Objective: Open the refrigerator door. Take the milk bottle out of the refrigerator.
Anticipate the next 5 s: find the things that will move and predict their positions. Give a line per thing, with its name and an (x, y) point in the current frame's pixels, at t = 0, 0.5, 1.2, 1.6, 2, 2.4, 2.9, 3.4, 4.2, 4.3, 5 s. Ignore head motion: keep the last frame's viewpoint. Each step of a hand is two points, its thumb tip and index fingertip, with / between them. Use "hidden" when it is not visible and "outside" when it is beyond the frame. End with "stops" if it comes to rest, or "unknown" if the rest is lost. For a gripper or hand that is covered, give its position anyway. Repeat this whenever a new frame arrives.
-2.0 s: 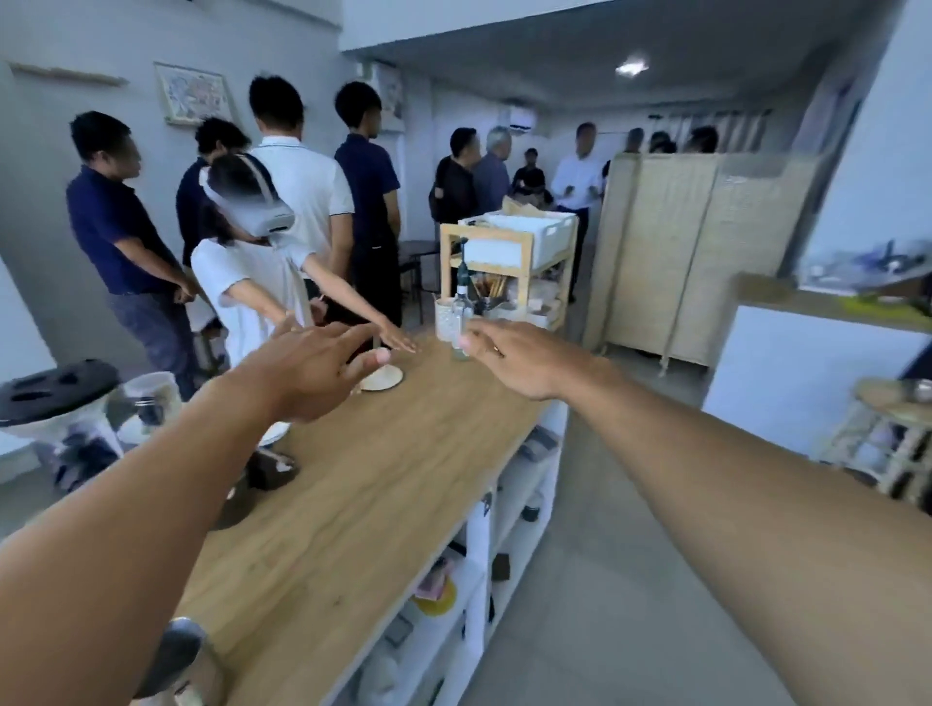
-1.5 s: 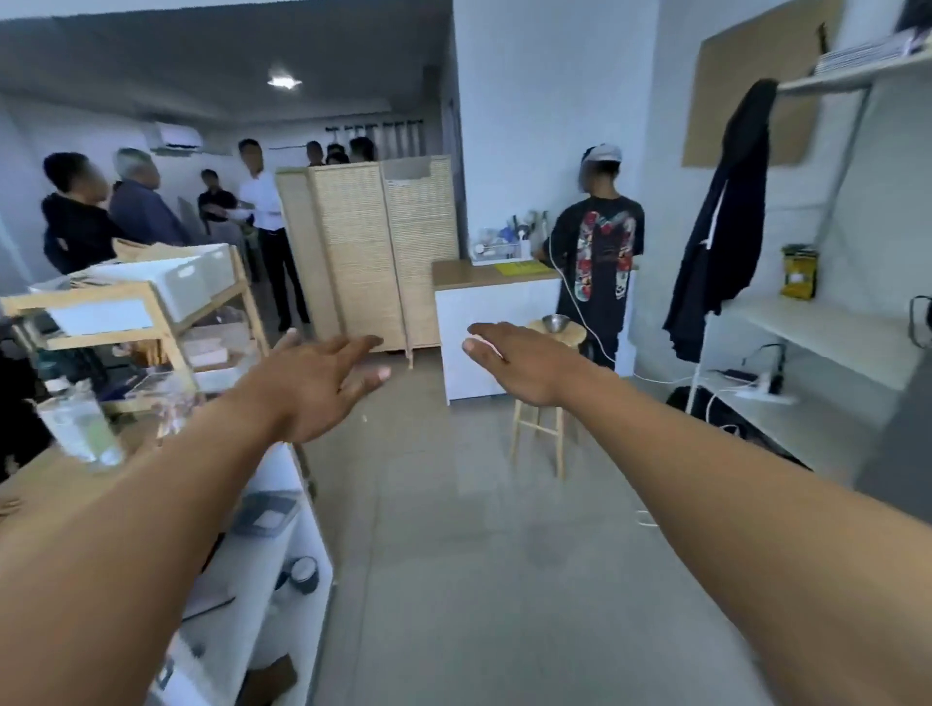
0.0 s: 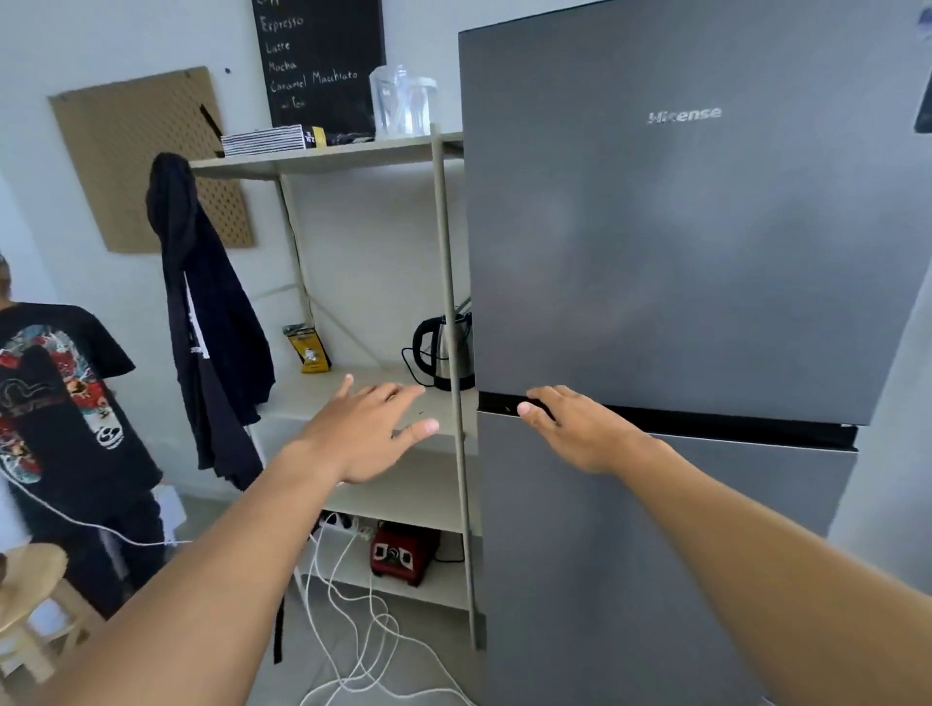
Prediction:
grey lower refrigerator door: (648, 568) (648, 568) (648, 568) (652, 570) (634, 593) (628, 630) (674, 696) outside outside outside outside
left hand: (433, 418)/(425, 381) (496, 374)/(515, 333) (482, 370)/(525, 331) (485, 369)/(523, 331) (485, 378)/(521, 337) (503, 447)/(531, 417) (562, 623)/(590, 617) outside outside outside outside
right hand: (521, 403)/(528, 394) (550, 426)/(549, 402) (524, 424)/(527, 402) (524, 417)/(525, 413) (525, 455)/(523, 446) (527, 481)/(543, 494) (621, 624)/(683, 576) outside outside outside outside

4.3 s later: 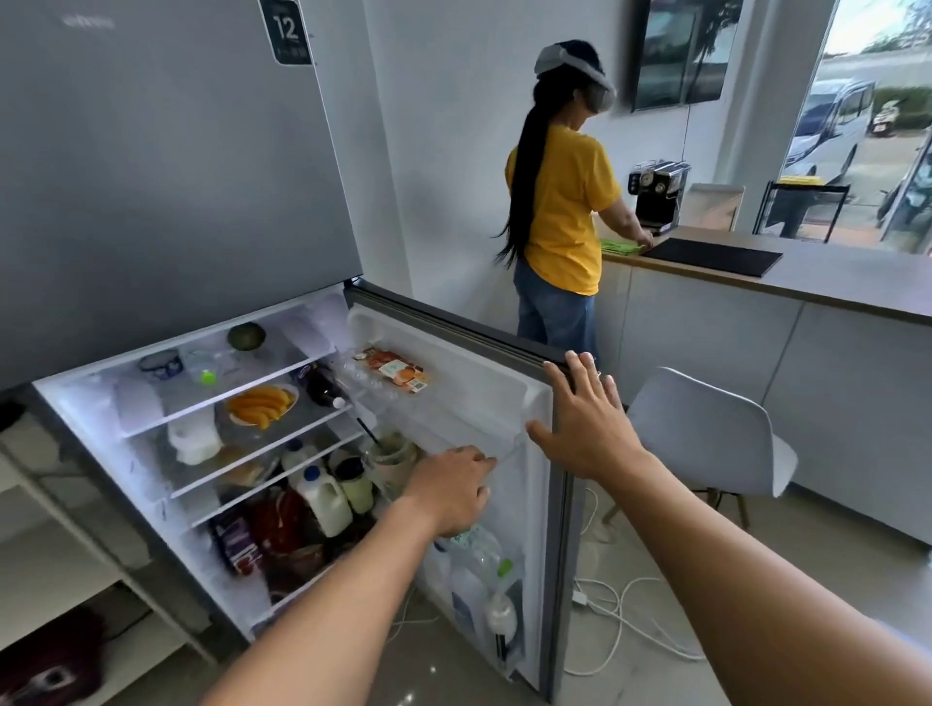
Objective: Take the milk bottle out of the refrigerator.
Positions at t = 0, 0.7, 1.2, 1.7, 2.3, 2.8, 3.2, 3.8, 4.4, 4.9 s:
grey lower refrigerator door: (459, 488) (507, 446) (507, 446) (507, 446) (507, 446) (507, 446) (507, 446) (471, 477) (432, 482) (313, 489)
white plastic milk bottle: hidden (438, 576) (438, 576) (431, 567) (388, 549) (301, 534) (262, 463) (332, 427) (270, 449) outside
blue bottle cap: hidden (437, 543) (437, 543) (439, 546) (389, 532) (307, 502) (268, 400) (332, 318) (257, 325) outside
left hand: (489, 480)/(497, 449) (360, 603)/(363, 585) (383, 583)/(378, 563) (403, 583)/(399, 561) (376, 584)/(362, 546) (298, 563)/(292, 519) (277, 480)/(248, 443) (346, 417)/(306, 395) (291, 438)/(241, 419) (7, 500)/outside
right hand: (529, 418)/(550, 357) (417, 578)/(423, 586) (409, 572)/(433, 564) (424, 569)/(433, 571) (389, 555)/(398, 547) (313, 523)/(322, 508) (281, 426)/(288, 412) (396, 367)/(425, 340) (402, 426)/(415, 396) (142, 453)/(191, 434)

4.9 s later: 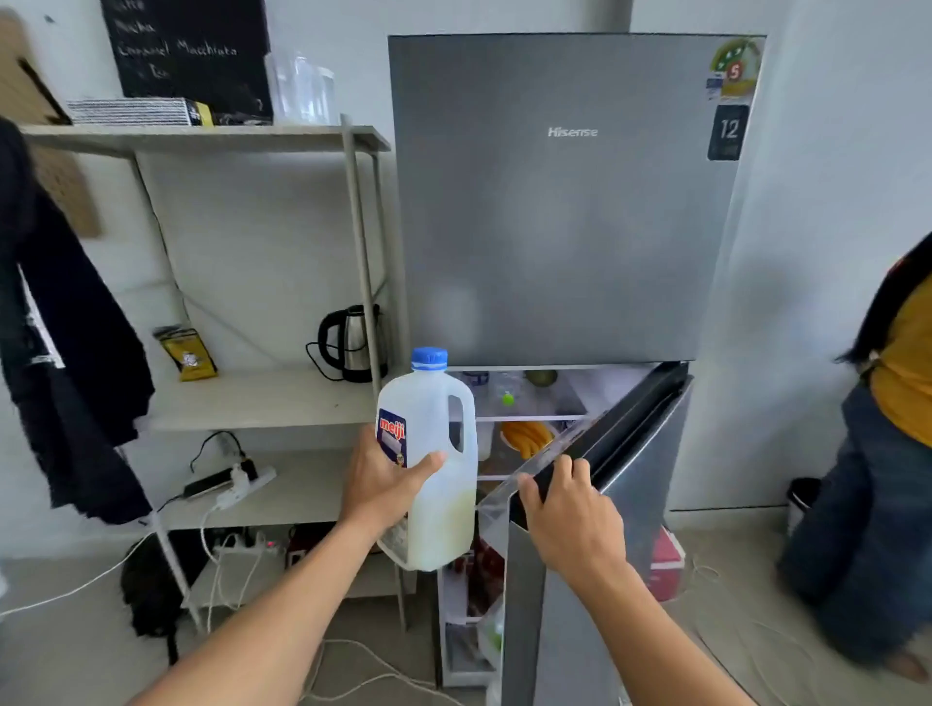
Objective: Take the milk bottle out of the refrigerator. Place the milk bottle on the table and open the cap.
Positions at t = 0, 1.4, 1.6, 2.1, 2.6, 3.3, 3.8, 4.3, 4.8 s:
grey lower refrigerator door: (590, 553) (486, 471) (486, 471) (486, 471) (486, 471) hidden hidden hidden hidden
white plastic milk bottle: (427, 466) (370, 436) (386, 447) (536, 509) outside hidden hidden hidden hidden
blue bottle cap: (430, 357) (381, 372) (400, 379) (559, 426) outside hidden hidden hidden hidden
left hand: (444, 458)/(401, 443) (376, 434)/(356, 420) (388, 442)/(372, 427) (539, 516)/(525, 467) outside unknown
right hand: (527, 467)/(552, 464) (405, 396)/(420, 389) (406, 417)/(412, 428) (569, 491)/(570, 501) outside unknown

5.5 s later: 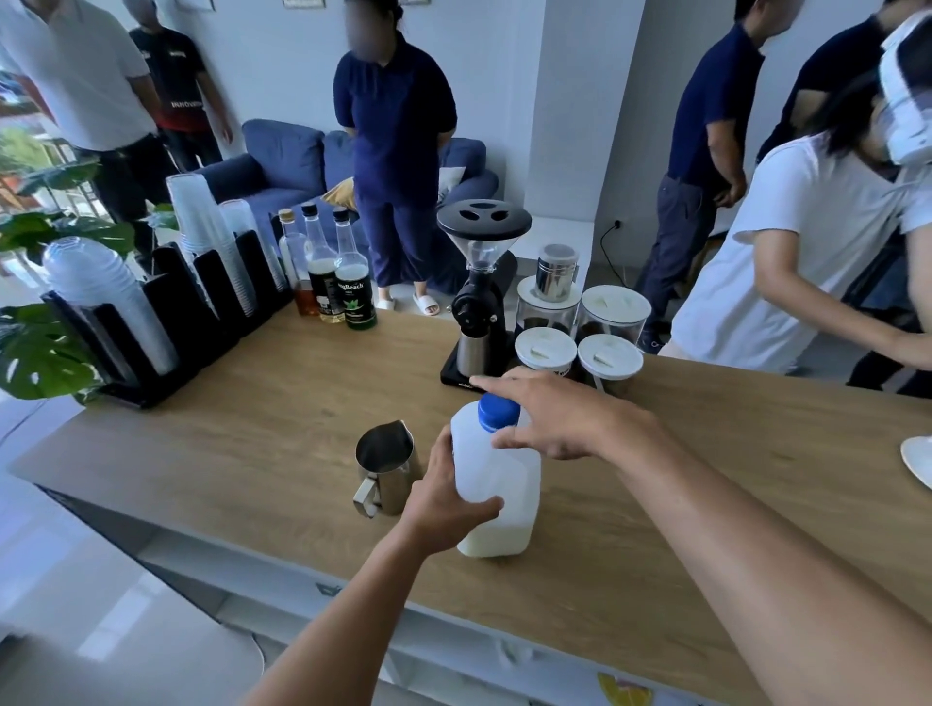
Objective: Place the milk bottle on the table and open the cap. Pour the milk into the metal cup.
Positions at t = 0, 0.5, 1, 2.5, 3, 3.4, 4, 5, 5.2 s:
white plastic milk bottle: (495, 483) (497, 483) (493, 478) (468, 467) (429, 507) (423, 530) (437, 516) stops
blue bottle cap: (498, 410) (500, 408) (582, 557) (527, 562) hidden hidden hidden hidden hidden
left hand: (503, 502)/(465, 419) (503, 503)/(464, 419) (498, 503)/(462, 424) (373, 488)/(377, 504) (357, 469)/(357, 496) (338, 478)/(356, 496) (344, 483)/(363, 482) (341, 484)/(354, 500) (341, 484)/(356, 496)
right hand: (488, 430)/(472, 375) (484, 421)/(476, 388) (569, 562)/(587, 520) (499, 424)/(497, 476) (413, 432)/(445, 463) (394, 458)/(423, 485) (381, 464)/(424, 481) (375, 462)/(421, 476) (375, 462)/(416, 476)

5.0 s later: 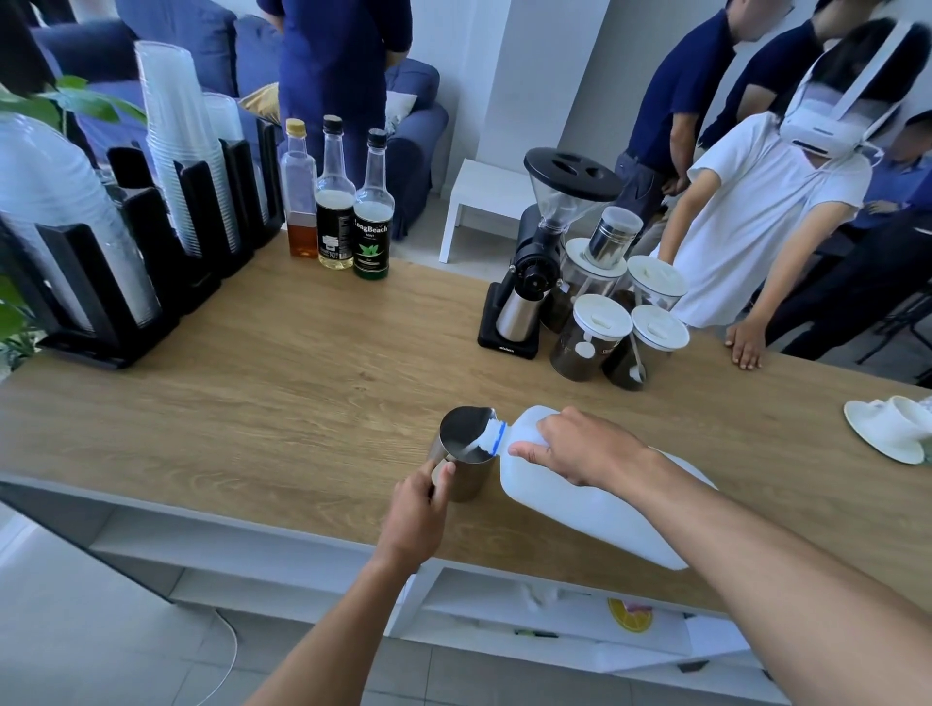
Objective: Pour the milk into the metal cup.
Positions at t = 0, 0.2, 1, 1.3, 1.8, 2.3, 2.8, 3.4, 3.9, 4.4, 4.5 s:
left hand: (444, 461)/(451, 477) (444, 461)/(453, 472) (444, 460)/(453, 463) (444, 460)/(451, 456) (443, 461)/(448, 460) (444, 462)/(452, 451) (444, 460)/(452, 453) (445, 459)/(454, 451) (443, 462)/(447, 462) (444, 461)/(452, 449) (448, 460)/(451, 450)

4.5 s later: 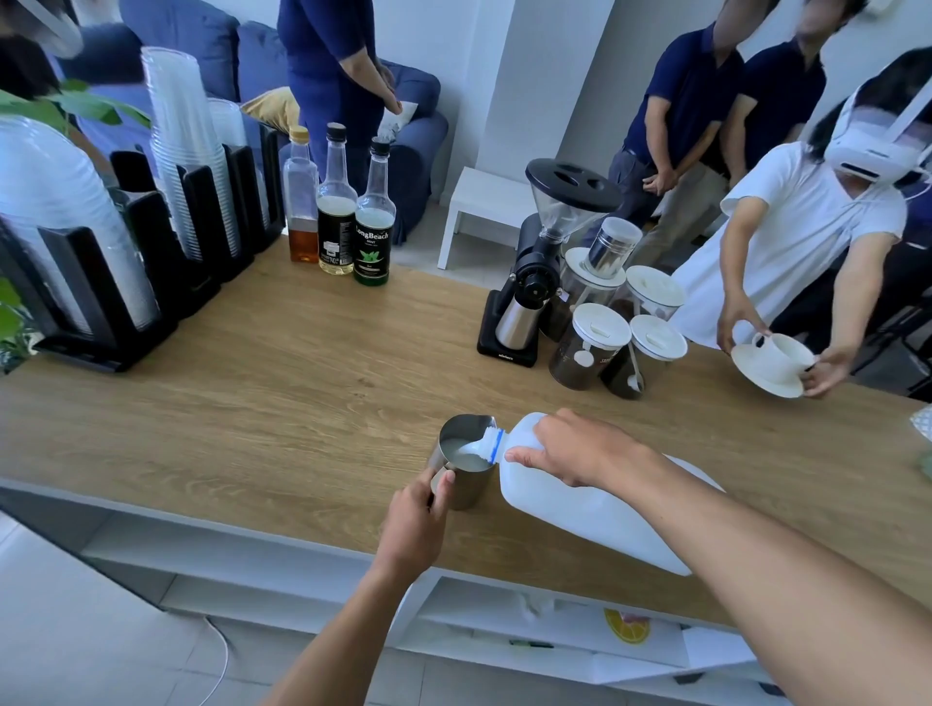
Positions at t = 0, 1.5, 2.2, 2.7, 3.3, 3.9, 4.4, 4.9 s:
white plastic milk bottle: (606, 493) (605, 493) (605, 495) (601, 496) (600, 498) (600, 497) (594, 506) (596, 511)
left hand: (447, 467)/(450, 458) (444, 469)/(454, 453) (444, 469)/(449, 455) (445, 469)/(450, 462) (447, 470)/(453, 462) (445, 469)/(450, 459) (446, 469)/(456, 466) (446, 472)/(453, 485)
right hand: (510, 446)/(567, 459) (507, 445)/(563, 457) (506, 442)/(563, 455) (506, 443)/(559, 456) (505, 443)/(556, 455) (505, 441)/(551, 455) (508, 439)/(552, 459) (531, 421)/(575, 447)

